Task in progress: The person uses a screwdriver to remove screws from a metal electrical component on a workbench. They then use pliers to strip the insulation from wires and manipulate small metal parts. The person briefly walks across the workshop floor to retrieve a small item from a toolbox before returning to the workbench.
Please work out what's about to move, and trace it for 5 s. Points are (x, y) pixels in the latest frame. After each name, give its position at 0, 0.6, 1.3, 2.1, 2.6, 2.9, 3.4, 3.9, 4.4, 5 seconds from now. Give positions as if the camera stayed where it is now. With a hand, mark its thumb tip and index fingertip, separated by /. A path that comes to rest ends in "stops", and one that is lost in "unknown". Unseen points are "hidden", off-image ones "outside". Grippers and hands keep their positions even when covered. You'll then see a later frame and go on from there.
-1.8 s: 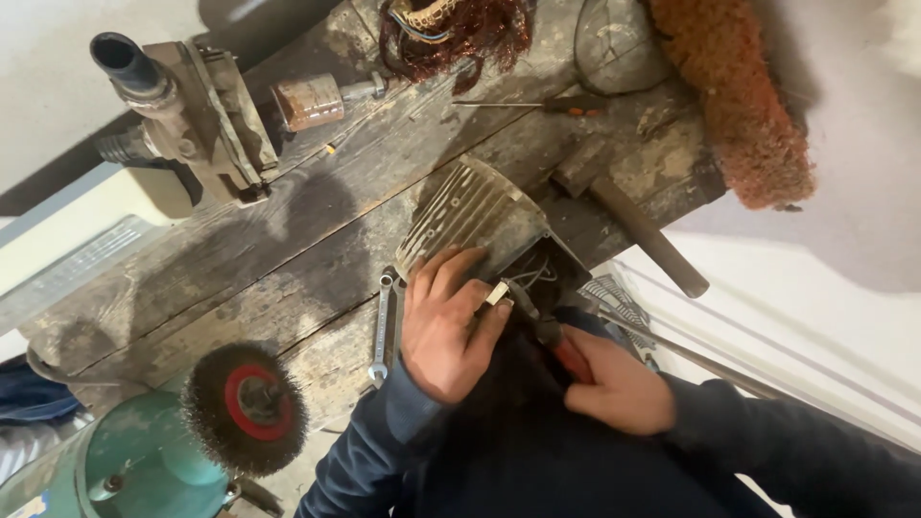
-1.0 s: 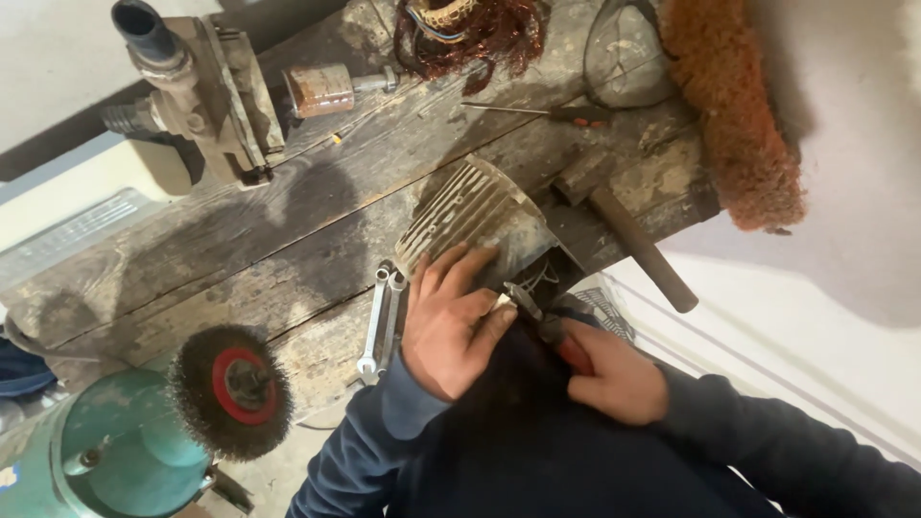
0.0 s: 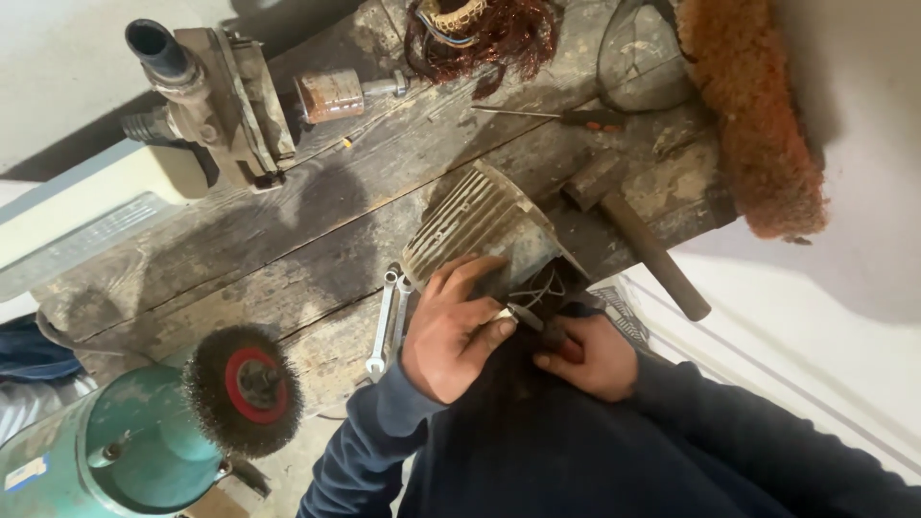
red and black pliers: (553, 337) (592, 223) hidden hidden hidden (564, 283) stops
ribbed metal motor housing: (473, 233) (478, 233) (477, 231) (486, 234) (485, 239) (489, 252) stops
dark plastic junction box: (538, 270) (538, 270) (533, 292) (563, 101) (517, 116) (517, 116) (511, 130) (549, 362) outside outside
small white terminal block: (504, 314) (508, 320) (483, 317) (506, 298) (448, 322) (440, 334) (506, 390) (433, 506) outside outside
left hand: (506, 331)/(502, 320) (518, 327)/(516, 317) (493, 329)/(503, 319) (515, 301)/(513, 290) (457, 325)/(458, 312) (448, 343)/(445, 325) (518, 395)/(524, 379) (441, 516)/(430, 501) outside outside
right hand: (545, 363)/(546, 338) (602, 254)/(609, 205) (590, 292)/(549, 252) (578, 153)/(613, 44) (598, 210)/(597, 168) (614, 255)/(614, 213) (569, 149)/(523, 63) (589, 343)/(586, 286) outside outside

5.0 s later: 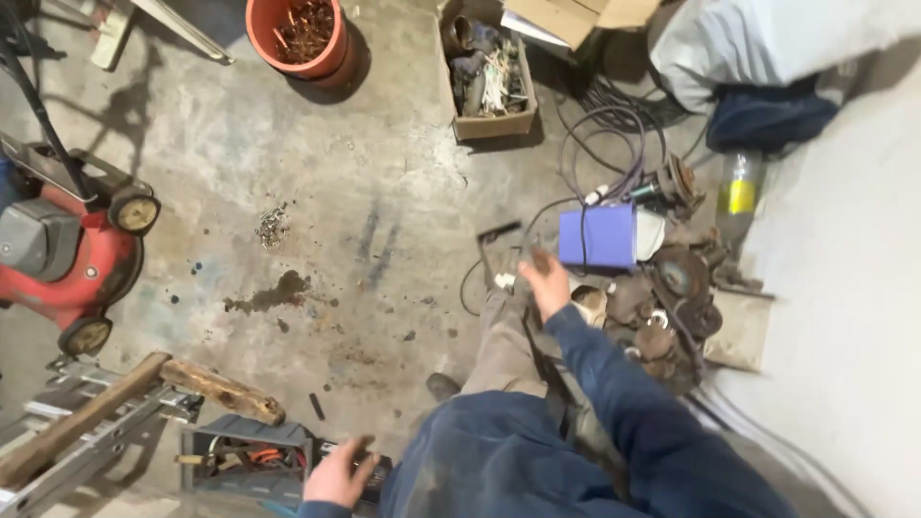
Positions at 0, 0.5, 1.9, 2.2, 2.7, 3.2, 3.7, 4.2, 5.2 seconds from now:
dark plastic junction box: (502, 256) (500, 63) hidden hidden hidden hidden hidden hidden hidden
left hand: (375, 454)/(368, 436) (411, 437)/(402, 421) (491, 440)/(502, 429) outside outside outside outside outside outside
right hand: (521, 264)/(529, 245) (501, 149)/(513, 142) outside outside outside outside outside outside outside

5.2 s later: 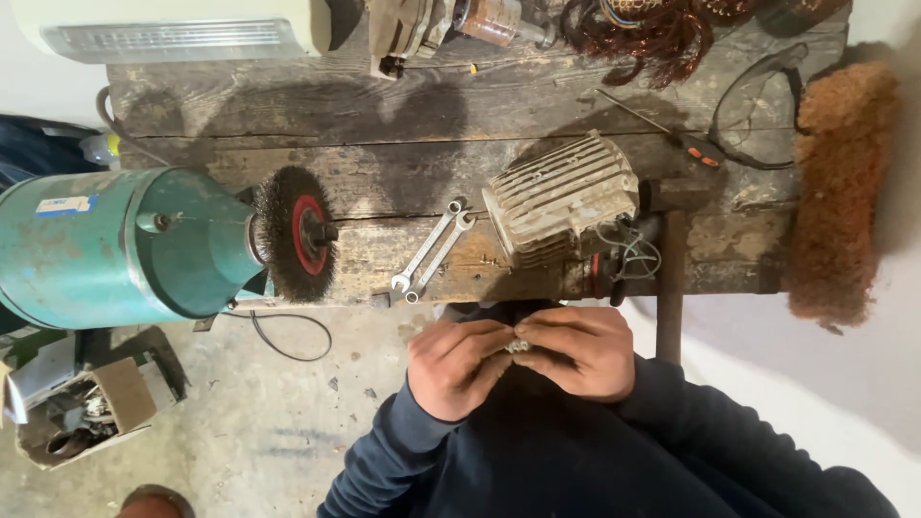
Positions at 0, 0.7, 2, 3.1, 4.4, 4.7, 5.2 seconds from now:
small white terminal block with screws: (518, 345) (515, 336) (506, 330) (535, 345) (514, 409) outside outside
left hand: (508, 354)/(506, 334) (517, 358)/(500, 339) (508, 345)/(506, 321) (530, 367)/(524, 340) (451, 453)/(433, 424) outside outside
right hand: (515, 360)/(523, 330) (580, 309)/(575, 326) (523, 350)/(527, 312) (538, 358)/(558, 337) (519, 431)/(497, 404) outside outside

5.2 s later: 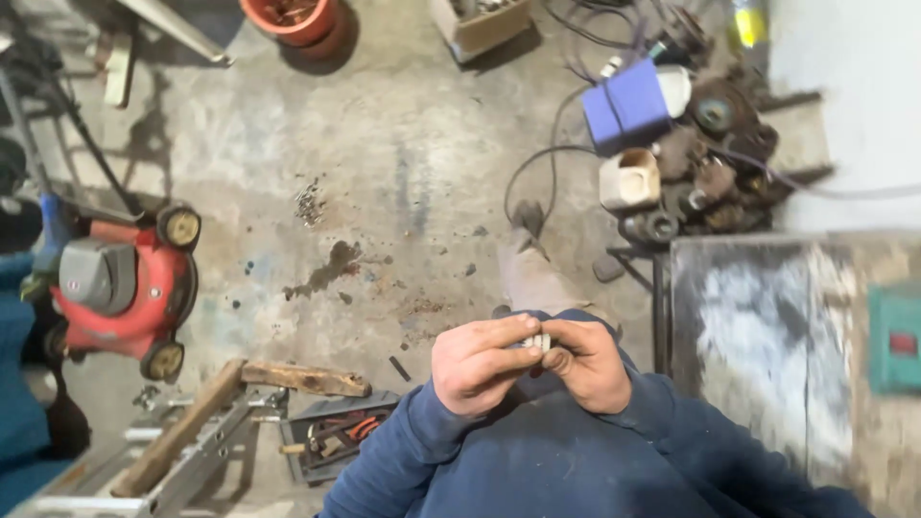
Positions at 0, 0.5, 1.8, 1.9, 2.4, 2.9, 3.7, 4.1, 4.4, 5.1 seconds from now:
small white terminal block with screws: (537, 342) (403, 16) outside outside outside outside (355, 322) (440, 423) (475, 384) (494, 364)
left hand: (527, 357)/(535, 344) (375, 11)/(369, 36) outside outside outside outside (354, 312)/(356, 331) (440, 421)/(437, 424) (478, 381)/(474, 384) (493, 359)/(495, 366)
right hand: (548, 356)/(528, 329) (403, 0)/(401, 21) outside outside outside outside (325, 335)/(320, 337) (388, 389)/(384, 388) (414, 369)/(412, 368) (458, 397)/(460, 412)

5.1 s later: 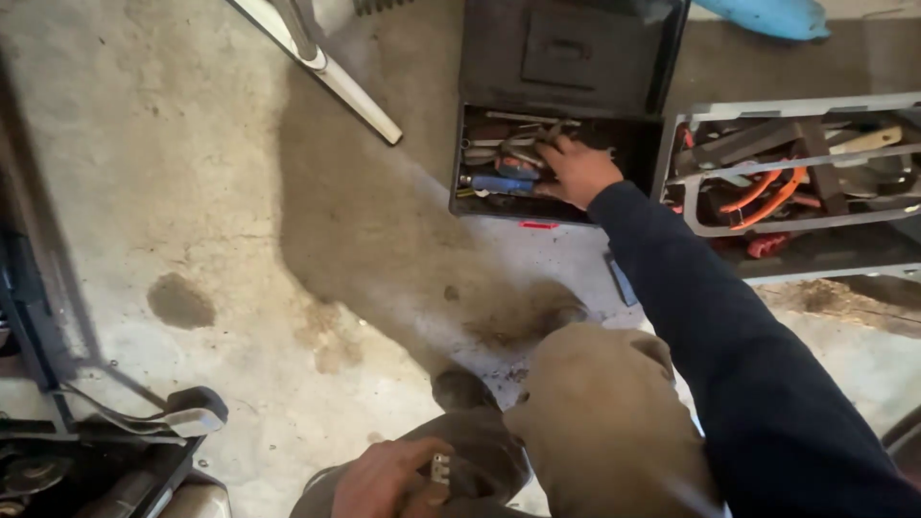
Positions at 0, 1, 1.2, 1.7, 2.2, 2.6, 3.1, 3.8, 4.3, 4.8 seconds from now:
small white terminal block with screws: (440, 468) (428, 403) outside hidden hidden hidden hidden hidden hidden hidden
small yellow screwdriver: (468, 193) (468, 193) (454, 301) hidden hidden hidden hidden hidden hidden hidden
left hand: (443, 492)/(440, 474) (436, 455)/(439, 404) outside unknown
right hand: (537, 195)/(541, 146) (517, 200)/(520, 189) (568, 332)/(567, 300) unknown

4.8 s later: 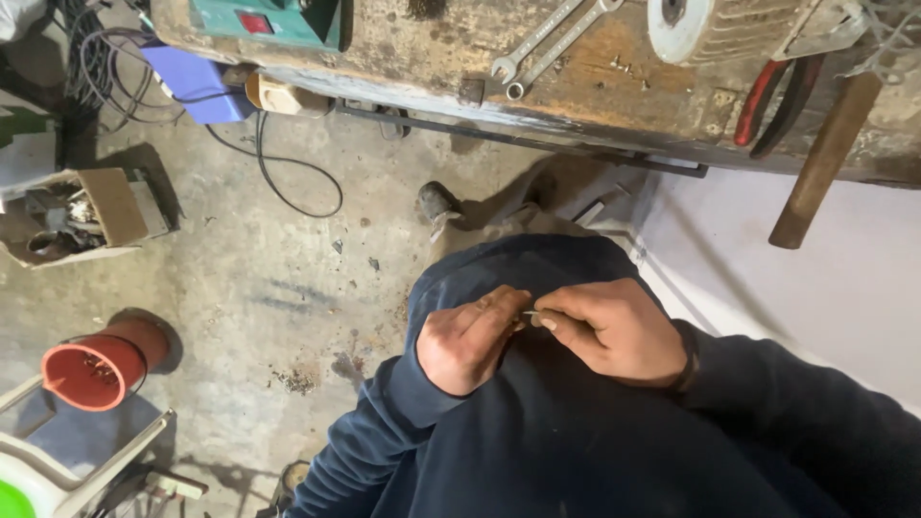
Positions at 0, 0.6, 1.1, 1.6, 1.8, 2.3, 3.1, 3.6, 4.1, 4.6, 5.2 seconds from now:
small white terminal block with screws: (517, 321) (496, 291) (504, 261) (513, 269) (512, 269) (490, 279) (498, 281) (503, 283) (516, 291) (526, 249) (579, 105)
small yellow screwdriver: (537, 312) (522, 289) (530, 266) (527, 268) (525, 267) (570, 297) (566, 296) (551, 293) (552, 292) (549, 251) hidden
left hand: (517, 325)/(519, 293) (508, 305)/(502, 266) (511, 275)/(515, 245) (506, 279)/(515, 241) (510, 282)/(513, 244) (484, 285)/(518, 269) (498, 290)/(519, 279) (510, 295)/(521, 278) (527, 312)/(531, 274) (531, 268)/(542, 222) (580, 123)/(583, 88)
right hand: (544, 322)/(541, 315) (533, 304)/(530, 288) (535, 274)/(528, 278) (535, 280)/(536, 265) (533, 282)/(535, 265) (569, 325)/(543, 273) (565, 313)/(563, 319) (557, 305)/(550, 316) (556, 310)/(558, 301) (556, 273)/(558, 261) (595, 100)/(615, 115)

